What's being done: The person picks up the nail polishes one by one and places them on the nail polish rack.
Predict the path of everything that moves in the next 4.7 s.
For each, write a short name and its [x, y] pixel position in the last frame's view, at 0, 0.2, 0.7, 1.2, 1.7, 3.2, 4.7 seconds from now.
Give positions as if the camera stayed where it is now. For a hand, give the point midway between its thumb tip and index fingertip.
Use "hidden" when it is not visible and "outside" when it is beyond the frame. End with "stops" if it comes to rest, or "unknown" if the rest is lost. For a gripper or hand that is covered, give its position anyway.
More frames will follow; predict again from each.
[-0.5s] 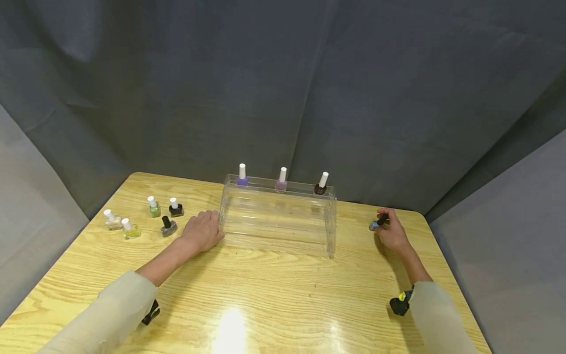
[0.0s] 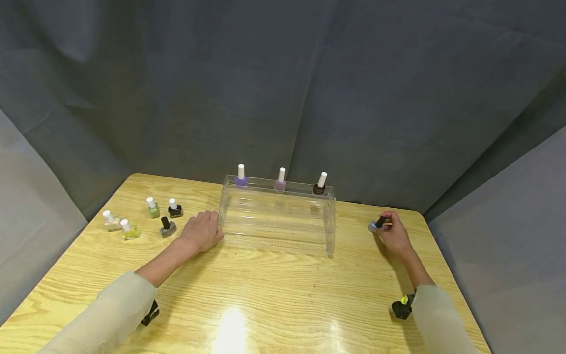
light blue nail polish with black cap: [376, 225] [376, 225] [373, 220] [350, 208] [315, 199] [247, 194] [240, 197]
right hand: [382, 220] [383, 222] [382, 215] [358, 204] [325, 194] [259, 190] [250, 193]

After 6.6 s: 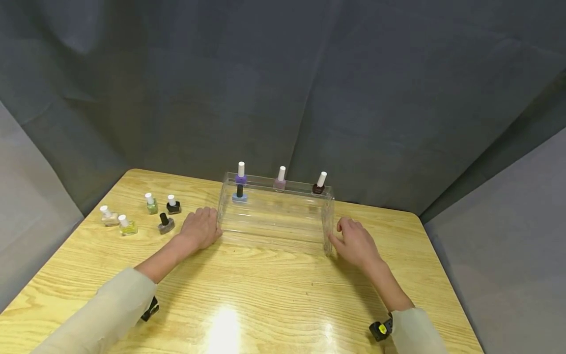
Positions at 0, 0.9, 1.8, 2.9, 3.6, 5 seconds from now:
gray nail polish with black cap: [165, 224] [165, 224] [165, 224] [165, 222] [202, 206] [277, 197]
left hand: [226, 226] [226, 226] [222, 218] [181, 220] [214, 205] [286, 196]

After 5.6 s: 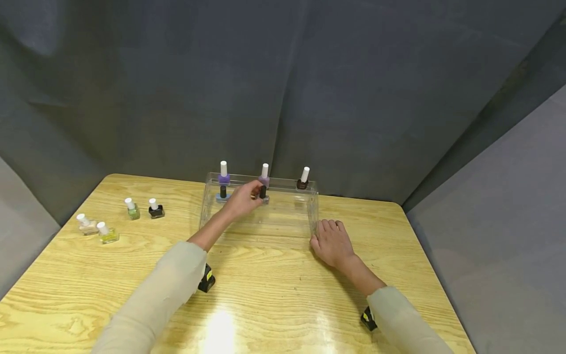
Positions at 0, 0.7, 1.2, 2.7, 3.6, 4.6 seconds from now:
left hand: [272, 195] [273, 196] [272, 195] [134, 218] [116, 229] [127, 230]

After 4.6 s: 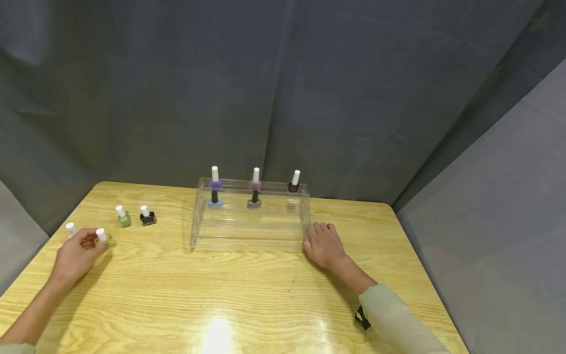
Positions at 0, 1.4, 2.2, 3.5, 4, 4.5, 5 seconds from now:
yellow nail polish with white cap: [105, 239] [188, 206] [238, 200] [292, 201] stops
left hand: [119, 237] [199, 203] [248, 198] [302, 198] stops

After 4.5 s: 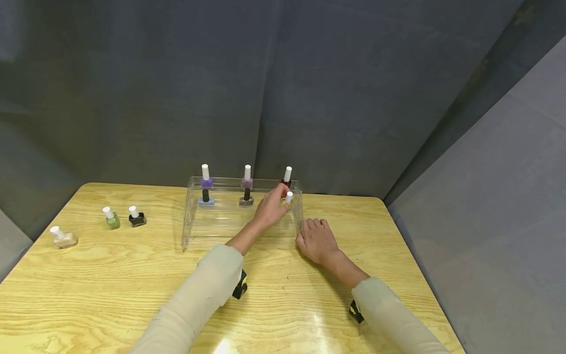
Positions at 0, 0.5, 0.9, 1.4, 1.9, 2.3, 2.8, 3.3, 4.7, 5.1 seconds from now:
beige nail polish with white cap: [64, 238] [64, 238] [64, 238] [64, 238] [64, 238] [64, 238] [64, 238] [64, 238] [85, 229] [122, 219]
left hand: [297, 199] [296, 199] [290, 200] [258, 207] [175, 203] [94, 209] [74, 223] [75, 225] [100, 222] [134, 214]

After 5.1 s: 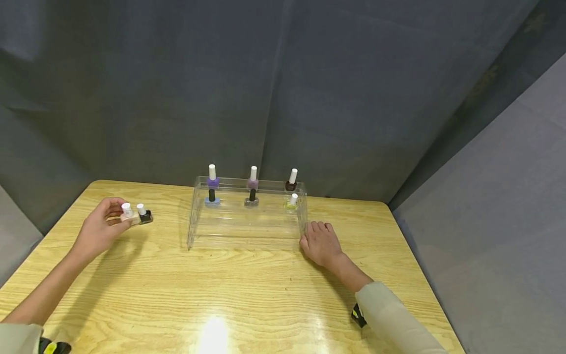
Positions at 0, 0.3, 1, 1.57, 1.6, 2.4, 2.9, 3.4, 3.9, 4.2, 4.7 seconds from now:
beige nail polish with white cap: [130, 215] [158, 212] [200, 210] [209, 213] stops
left hand: [142, 211] [170, 208] [212, 207] [220, 211] [220, 212] [221, 217] [220, 215] [190, 201] [130, 197] [126, 201] [136, 206]

